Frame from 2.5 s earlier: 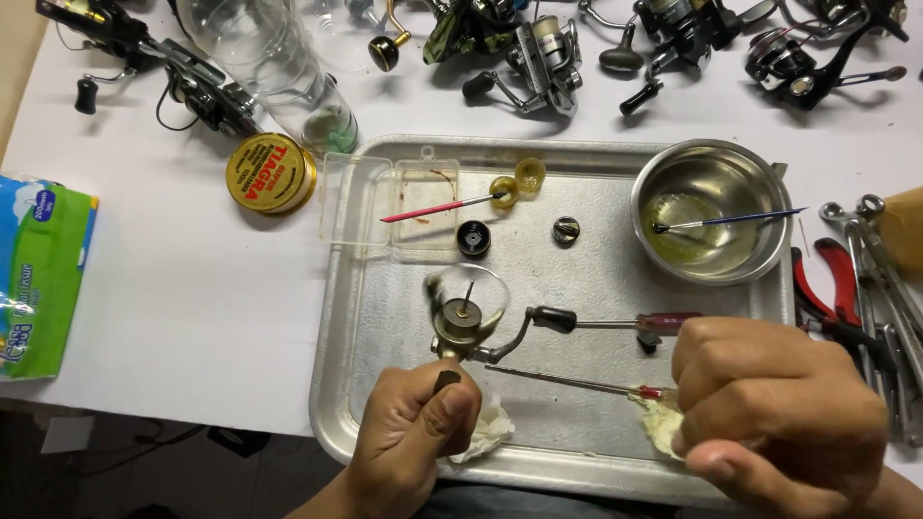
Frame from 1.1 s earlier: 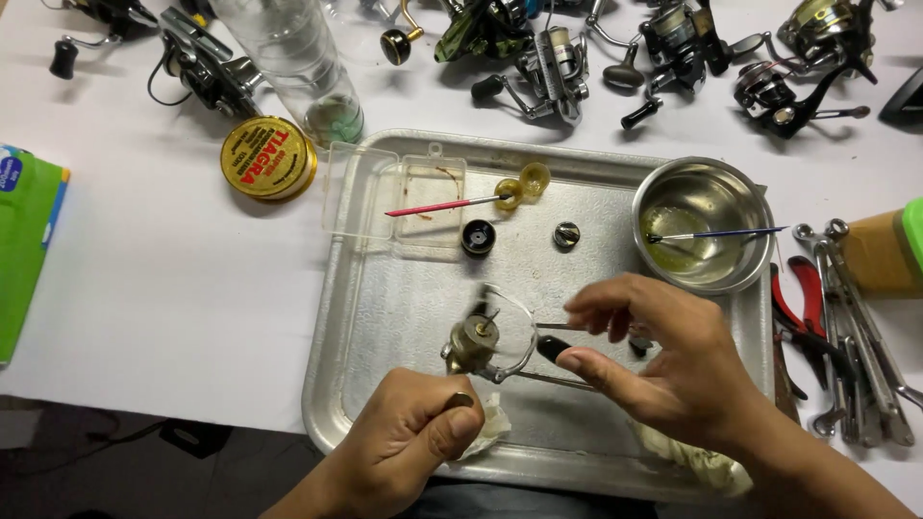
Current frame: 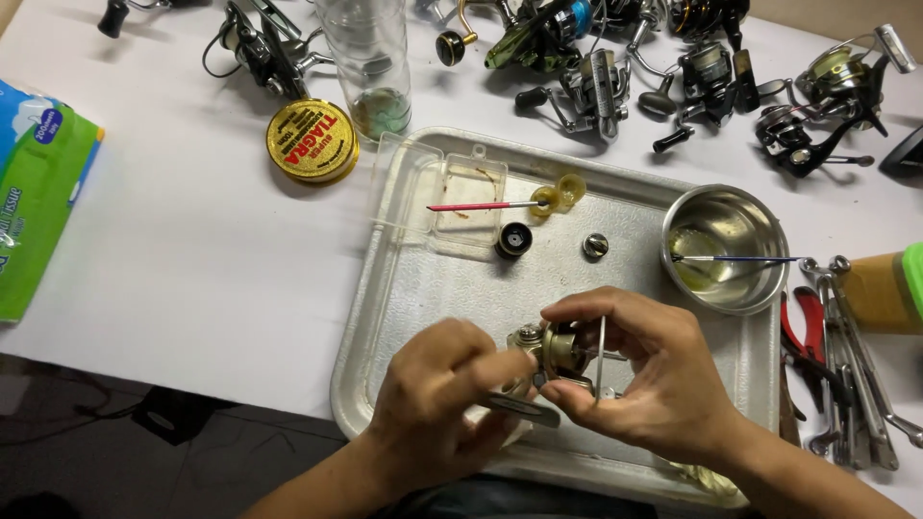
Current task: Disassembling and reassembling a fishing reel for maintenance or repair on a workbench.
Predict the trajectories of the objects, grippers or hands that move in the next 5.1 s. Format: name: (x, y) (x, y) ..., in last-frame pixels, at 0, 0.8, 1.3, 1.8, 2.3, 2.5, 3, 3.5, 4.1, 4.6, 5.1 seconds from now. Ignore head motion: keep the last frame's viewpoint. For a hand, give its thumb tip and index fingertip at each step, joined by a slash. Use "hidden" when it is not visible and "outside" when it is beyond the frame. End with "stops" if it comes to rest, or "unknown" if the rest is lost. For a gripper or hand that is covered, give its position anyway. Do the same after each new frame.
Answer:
gold spinning reel body: (531, 355) (454, 330) (459, 327) (468, 316) (532, 287) (555, 273) (549, 283) (548, 288) (550, 292) (550, 295) (557, 300)
black reel spool with gold rim: (513, 241) (514, 241) (549, 254) (619, 299) (640, 295) (652, 284) (631, 298) (626, 301) (618, 303) (611, 306) (609, 306)
left hand: (526, 400)/(523, 366) (442, 308)/(452, 306) (448, 316)/(456, 302) (466, 325)/(472, 285) (545, 306)/(549, 274) (566, 291)/(557, 261) (561, 293)/(551, 276) (559, 308)/(541, 285) (563, 314)/(537, 290) (566, 321)/(540, 293) (570, 325)/(543, 297)
right hand: (544, 388)/(547, 320) (519, 261)/(509, 227) (547, 268)/(538, 237) (650, 299)/(625, 273) (674, 284)/(648, 261) (684, 273)/(668, 249) (664, 292)/(655, 266) (645, 298)/(658, 276) (632, 302)/(648, 282) (629, 305)/(639, 290) (622, 304)/(631, 286)

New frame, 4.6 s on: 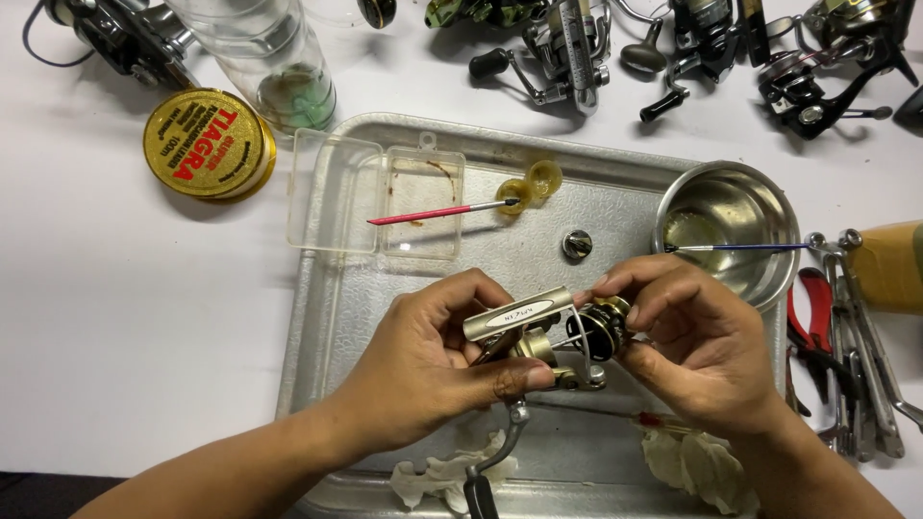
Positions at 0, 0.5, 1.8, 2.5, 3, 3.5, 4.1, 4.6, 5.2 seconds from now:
gold spinning reel body: (525, 346) (534, 353) (530, 348) (527, 343) (531, 342) (533, 342) (534, 343) (522, 334) (547, 353)
black reel spool with gold rim: (600, 329) (597, 328) (585, 342) (607, 333) (609, 335) (600, 341) (595, 347) (579, 338) (583, 346)
left hand: (546, 382)/(511, 344) (552, 387)/(515, 348) (549, 381)/(505, 350) (540, 348)/(491, 338) (543, 361)/(532, 338) (544, 360)/(529, 344) (540, 345)/(544, 329) (534, 337)/(543, 316) (554, 379)/(543, 346)
right hand: (625, 349)/(636, 329) (615, 347)/(626, 321) (599, 360)/(596, 322) (608, 369)/(629, 327) (614, 378)/(642, 320) (606, 387)/(629, 335) (601, 399)/(626, 353) (599, 375)/(607, 321) (614, 359)/(610, 346)

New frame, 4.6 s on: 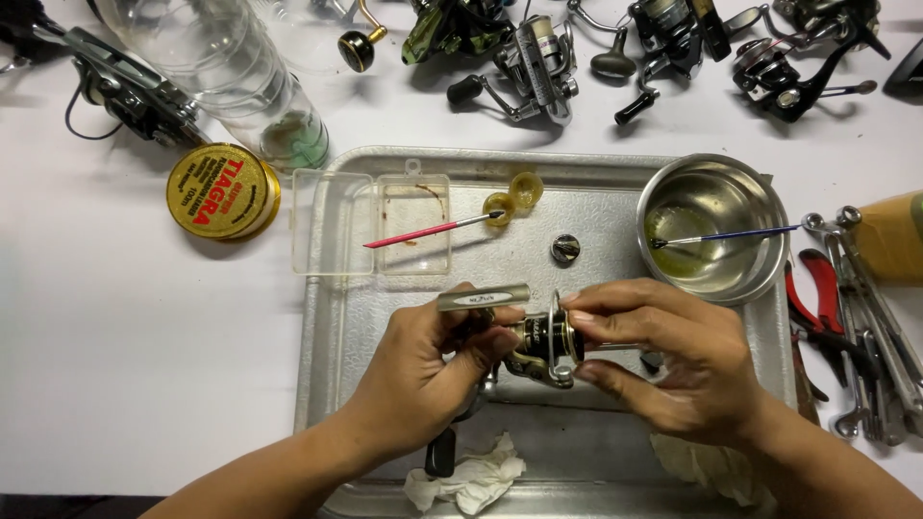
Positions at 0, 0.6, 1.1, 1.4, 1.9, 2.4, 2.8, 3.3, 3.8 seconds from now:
gold spinning reel body: (499, 337) (520, 353) (486, 318) (452, 291) (457, 312) (477, 321) (485, 324) stops
black reel spool with gold rim: (552, 337) (560, 344) (539, 318) (497, 273) (504, 297) (528, 320) (534, 323) stops
small silver and black drag knob: (564, 249) (564, 249) (564, 249) (566, 251) (574, 263) (567, 314) (555, 319) (555, 321) (556, 329)
left hand: (509, 339)/(519, 319) (532, 377)/(513, 346) (495, 323)/(490, 290) (447, 269)/(485, 260) (466, 292)/(489, 278) (497, 322)/(516, 300) (502, 328)/(518, 302) (507, 333)/(521, 309) (517, 347)/(526, 317)
right hand: (575, 371)/(576, 319) (586, 354)/(589, 343) (622, 285)/(617, 286) (599, 256)/(587, 241) (577, 283)/(580, 260) (580, 341)/(583, 313) (567, 341)/(567, 313) (566, 344)/(568, 316) (564, 350)/(584, 331)

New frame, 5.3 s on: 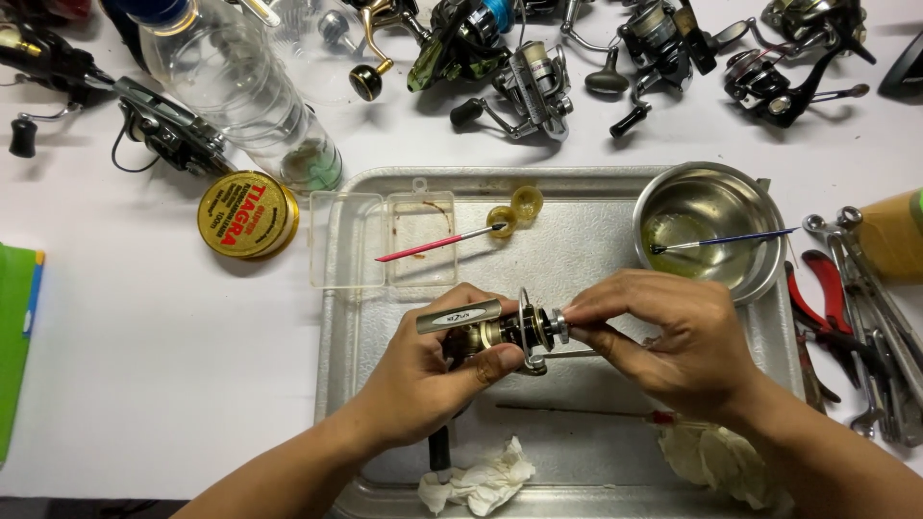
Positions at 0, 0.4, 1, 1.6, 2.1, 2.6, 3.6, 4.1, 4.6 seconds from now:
gold spinning reel body: (482, 334) (487, 333) (493, 357) (485, 364) (480, 354) (489, 384) (488, 378) (485, 359) (485, 369)
black reel spool with gold rim: (532, 327) (535, 335) (539, 354) (522, 349) (524, 343) (529, 363) (524, 366) (526, 355) (525, 366)
small silver and black drag knob: (558, 327) (559, 330) (557, 350) (546, 347) (547, 343) (551, 360) (554, 351) (545, 350) (548, 357)
left hand: (519, 354)/(522, 317) (510, 345)/(520, 317) (508, 335)/(522, 347) (550, 409)/(521, 339) (535, 397)/(511, 337) (525, 396)/(519, 357) (532, 415)/(506, 348) (526, 392)/(502, 348) (527, 410)/(502, 354)
right hand: (570, 330)/(567, 321) (576, 339)/(568, 329) (587, 357)/(566, 351) (559, 346)/(559, 343) (558, 356)/(560, 338) (558, 352)/(575, 383) (561, 343)/(564, 348) (558, 359)/(553, 343) (553, 363)/(560, 370)

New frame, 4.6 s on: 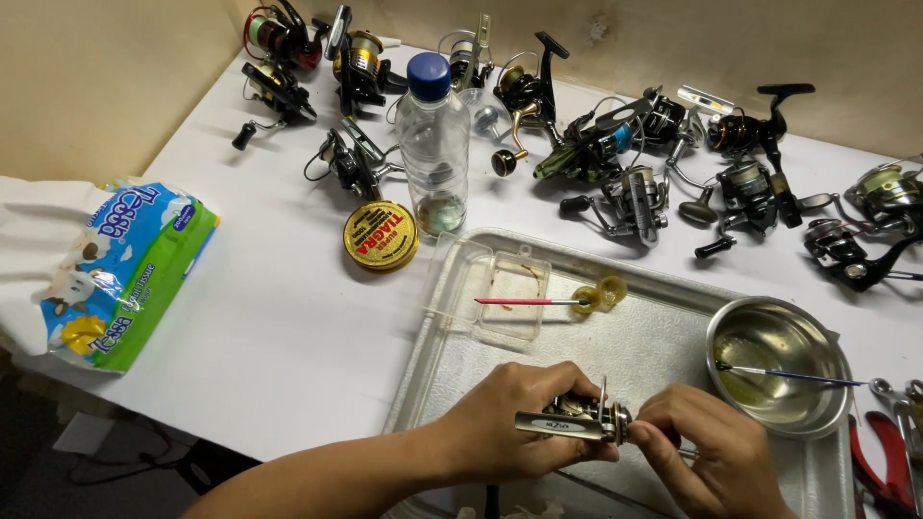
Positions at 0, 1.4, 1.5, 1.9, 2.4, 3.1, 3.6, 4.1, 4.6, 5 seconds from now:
black reel spool with gold rim: (611, 422) (615, 437) (617, 440) (617, 434) (622, 443) (625, 432) (626, 433) (627, 432) (631, 439) (625, 449)
small silver and black drag knob: (627, 424) (630, 439) (630, 440) (631, 435) (637, 445) (650, 434) (652, 436) (651, 433) (655, 443) (659, 450)
left hand: (609, 460)/(590, 407) (610, 458)/(606, 430) (608, 463)/(606, 427) (613, 454)/(615, 430) (612, 475)/(613, 431) (613, 456)/(602, 422) (613, 451)/(601, 424) (613, 454)/(597, 423) (619, 463)/(616, 430) (612, 463)/(612, 437)
right hand: (634, 429)/(634, 440) (634, 449)/(636, 430) (631, 448)/(641, 432) (638, 445)/(637, 435) (646, 438)/(647, 452) (661, 436)/(661, 432) (666, 443)/(657, 425) (663, 428)/(664, 436) (660, 436)/(665, 442) (688, 455)/(658, 442)

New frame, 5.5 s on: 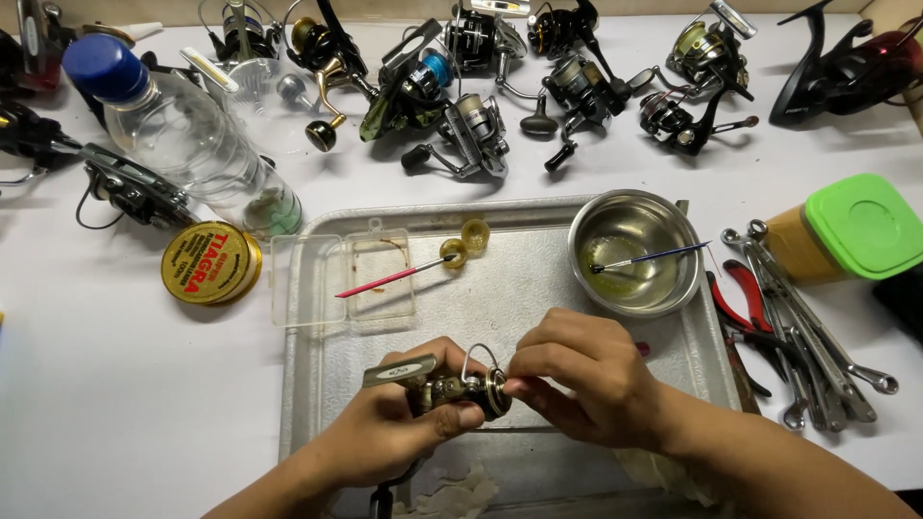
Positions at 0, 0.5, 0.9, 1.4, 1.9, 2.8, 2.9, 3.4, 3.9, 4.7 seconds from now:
black reel spool with gold rim: (490, 395) (499, 403) (486, 396) (493, 395) (483, 396) (482, 373) (484, 373) (482, 391) (483, 394) (483, 404)
small silver and black drag knob: (503, 391) (510, 399) (498, 392) (505, 391) (495, 390) (498, 372) (498, 371) (492, 384) (493, 391) (494, 398)
left hand: (481, 412)/(476, 390) (489, 429)/(479, 403) (470, 402)/(478, 388) (481, 415)/(475, 392) (470, 399)/(471, 396) (476, 406)/(466, 363) (479, 409)/(466, 358) (468, 401)/(472, 380) (476, 414)/(458, 392) (475, 414)/(465, 394)
right hand: (510, 387)/(512, 370) (507, 387)/(521, 386) (534, 388)/(500, 380) (503, 380)/(516, 385) (530, 379)/(500, 385) (503, 367)/(513, 373) (502, 366)/(520, 374) (514, 378)/(494, 375) (499, 392)/(499, 378) (502, 398)/(500, 381)

